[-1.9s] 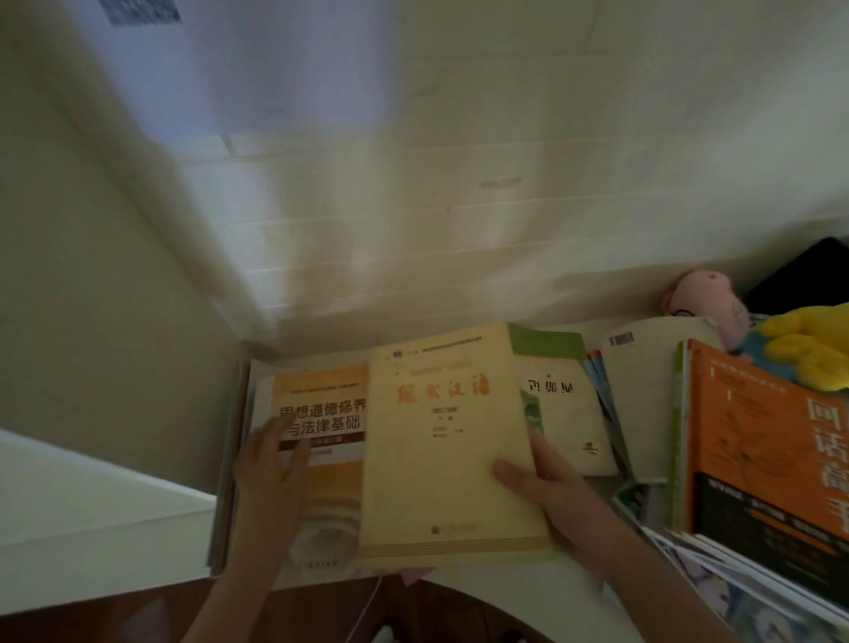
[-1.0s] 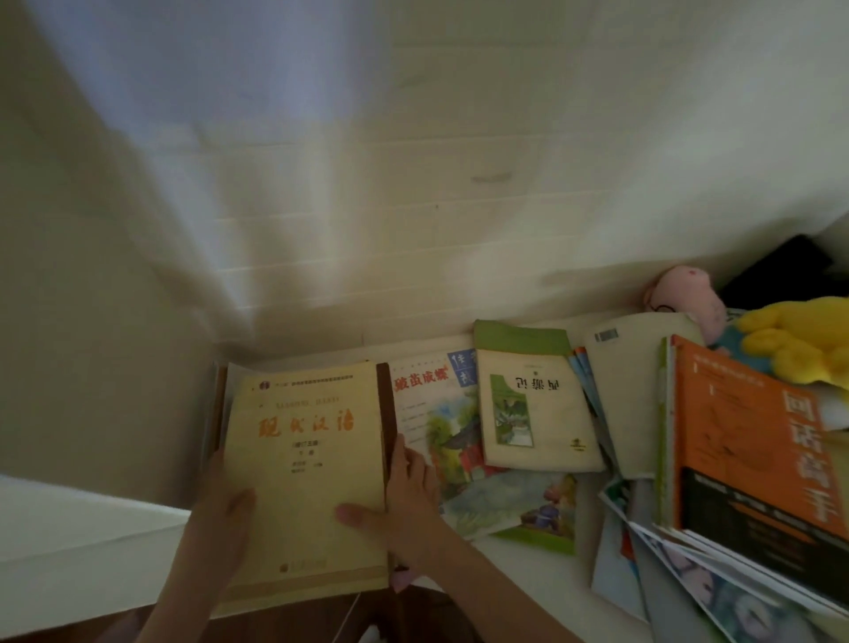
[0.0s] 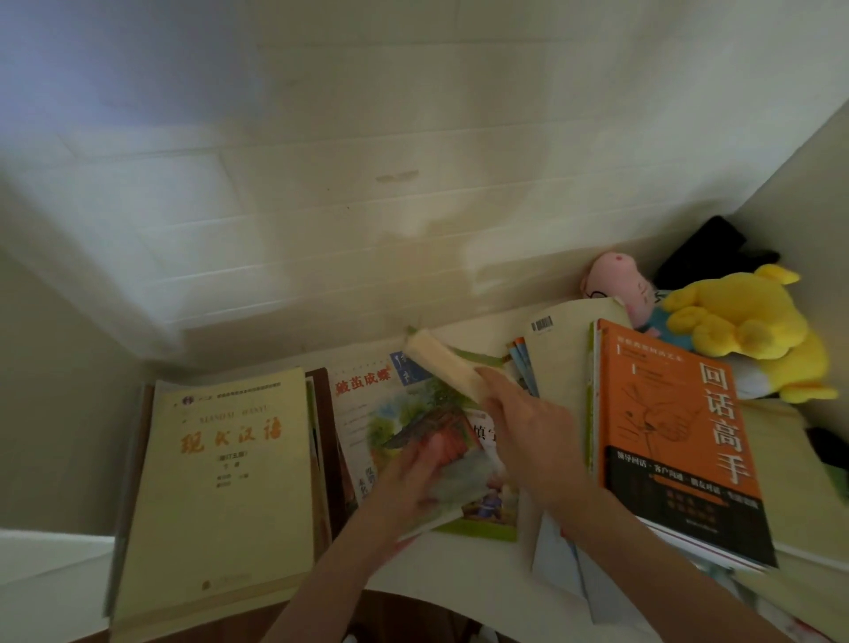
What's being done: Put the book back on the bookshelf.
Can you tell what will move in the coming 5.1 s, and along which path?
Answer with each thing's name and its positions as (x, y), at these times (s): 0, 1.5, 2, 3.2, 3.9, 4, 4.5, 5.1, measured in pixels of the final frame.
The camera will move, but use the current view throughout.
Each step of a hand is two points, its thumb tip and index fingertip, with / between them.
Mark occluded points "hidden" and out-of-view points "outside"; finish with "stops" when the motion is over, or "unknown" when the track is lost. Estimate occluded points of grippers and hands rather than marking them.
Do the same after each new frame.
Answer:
green and cream Journey to the West book: (458, 371) (231, 486) (214, 463) stops
orange and black book: (677, 435) (677, 435) (677, 435) (644, 467) (438, 464) (444, 462) (438, 465) (438, 465)
cream pedagogy textbook with red stripe: (562, 365) (562, 365) (562, 365) (562, 365) (562, 365) (562, 365) (584, 380) (484, 413)
left hand: (449, 431)/(452, 421) (206, 495)/(151, 457) (319, 436)/(298, 377) (636, 486)/(583, 435) (423, 468)/(384, 413) (442, 453)/(404, 393) (533, 439)/(521, 409) (389, 368)/(445, 385)
right hand: (477, 403)/(476, 376) (252, 488)/(318, 407) (383, 439)/(415, 384) (672, 513)/(716, 472) (472, 473)/(489, 428) (501, 456)/(515, 411) (608, 418)/(659, 403) (589, 445)/(588, 437)

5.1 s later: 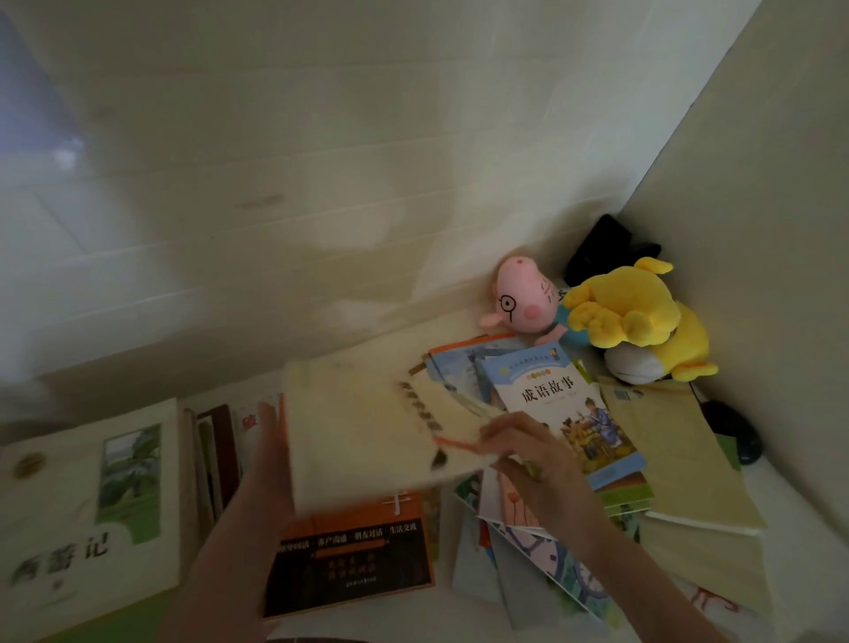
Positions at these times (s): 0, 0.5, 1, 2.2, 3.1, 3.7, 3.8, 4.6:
cream pedagogy textbook with red stripe: (391, 431) (357, 490) (262, 466) (147, 533) (124, 493) stops
stack of storybooks with blue and white cover: (564, 418) (564, 418) (564, 418) (564, 418) (563, 421) (571, 454) (575, 454) (601, 430)
left hand: (278, 400)/(344, 408) (308, 495)/(310, 467) (108, 584)/(142, 508) (32, 623)/outside (507, 476)/(492, 437) (537, 450)/(510, 413) (544, 453)/(516, 414) (570, 454)/(547, 403)
right hand: (481, 453)/(476, 446) (407, 518)/(445, 479) (294, 489)/(310, 421) (113, 612)/(159, 471) (577, 429)/(621, 403) (585, 483)/(621, 478) (588, 485)/(625, 474) (611, 481)/(626, 428)

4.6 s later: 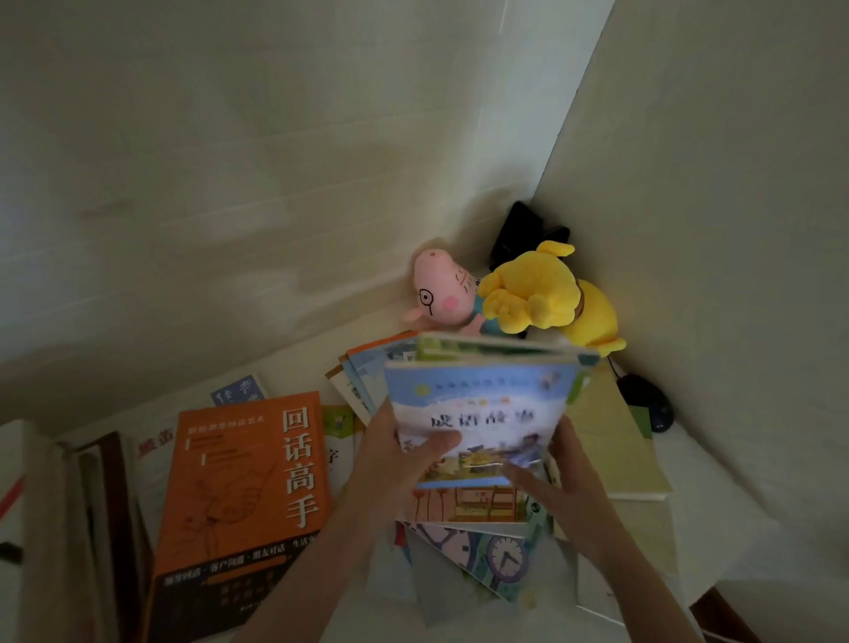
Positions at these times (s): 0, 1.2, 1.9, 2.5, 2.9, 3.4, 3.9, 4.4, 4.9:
stack of storybooks with blue and white cover: (478, 418) outside hidden hidden hidden hidden hidden hidden hidden
pink children's book with girl and flowers: (467, 504) (467, 504) (467, 504) (467, 504) (467, 504) (467, 504) (467, 504) (465, 443) (458, 470)
left hand: (456, 445)/(435, 395) outside unknown
right hand: (501, 466)/(518, 411) (155, 518)/(165, 411) unknown

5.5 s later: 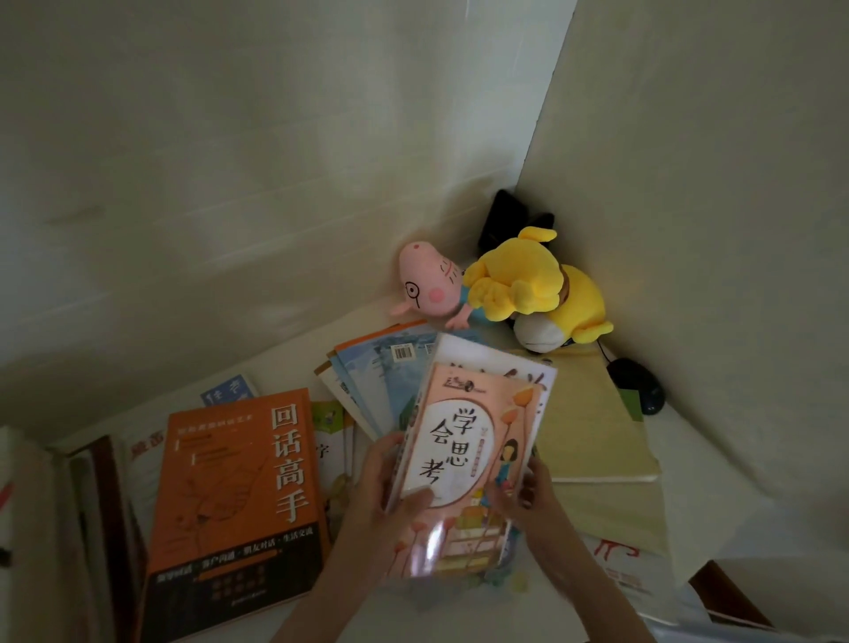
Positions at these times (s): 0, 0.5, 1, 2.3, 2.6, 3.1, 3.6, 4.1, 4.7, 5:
pink children's book with girl and flowers: (462, 471) (474, 446) (415, 484) (312, 448) (307, 450) (314, 447) (323, 443) (343, 408) (369, 448) (388, 430)
teal children's book with clocks: (475, 551) (475, 551) (475, 551) (365, 490) (359, 489) (364, 482) (366, 470) (404, 443) (428, 464) (437, 458)
white children's tongue diagnosis book: (494, 361) (506, 388) (422, 383) (340, 384) (340, 384) (349, 387) (357, 362) (375, 337) (345, 396) (345, 396)
left hand: (439, 485)/(411, 436) (432, 458)/(416, 421) (381, 493)/(362, 457) (297, 457)/(308, 460) (330, 472)/(302, 431) (341, 498)/(319, 441) (346, 500)/(300, 436) (372, 458)/(335, 406) (381, 473)/(360, 435) (418, 477)/(387, 420)
right hand: (478, 485)/(502, 449) (492, 472)/(507, 449) (454, 478)/(463, 457) (365, 401)/(363, 353) (366, 472)/(381, 414) (392, 471)/(416, 428) (398, 451)/(411, 425) (444, 428)/(447, 429) (458, 442)/(467, 441) (468, 438)/(483, 419)

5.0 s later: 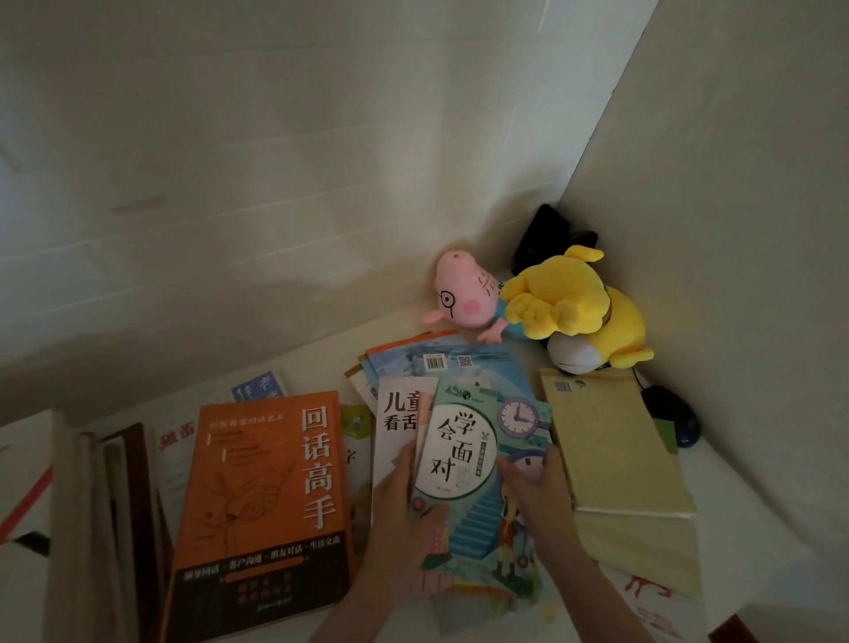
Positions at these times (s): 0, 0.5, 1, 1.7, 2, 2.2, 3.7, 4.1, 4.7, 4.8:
pink children's book with girl and flowers: (424, 444) (465, 372) (364, 288) hidden hidden hidden hidden hidden hidden hidden
teal children's book with clocks: (480, 480) (462, 445) (352, 421) hidden hidden hidden hidden hidden hidden hidden
white children's tongue diagnosis book: (401, 424) (401, 424) (401, 424) (401, 424) (401, 424) (401, 424) (401, 424) (401, 424) (436, 476) (443, 481)
left hand: (451, 495)/(422, 433) (428, 466)/(400, 409) (304, 445)/(226, 376) unknown
right hand: (502, 459)/(519, 440) (481, 460)/(516, 403) (391, 440)/(431, 355) unknown

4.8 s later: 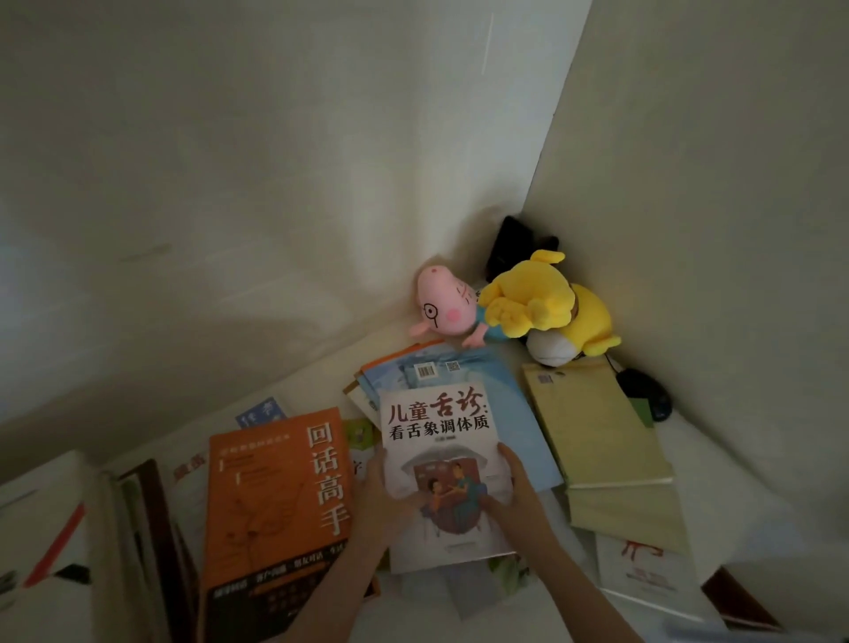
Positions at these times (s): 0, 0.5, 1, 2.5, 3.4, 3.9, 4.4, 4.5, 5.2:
white children's tongue diagnosis book: (447, 475) (236, 452) hidden hidden hidden hidden hidden hidden hidden
left hand: (436, 492)/(394, 444) (243, 498)/(182, 441) unknown
right hand: (479, 494)/(499, 445) (359, 449)/(377, 372) unknown

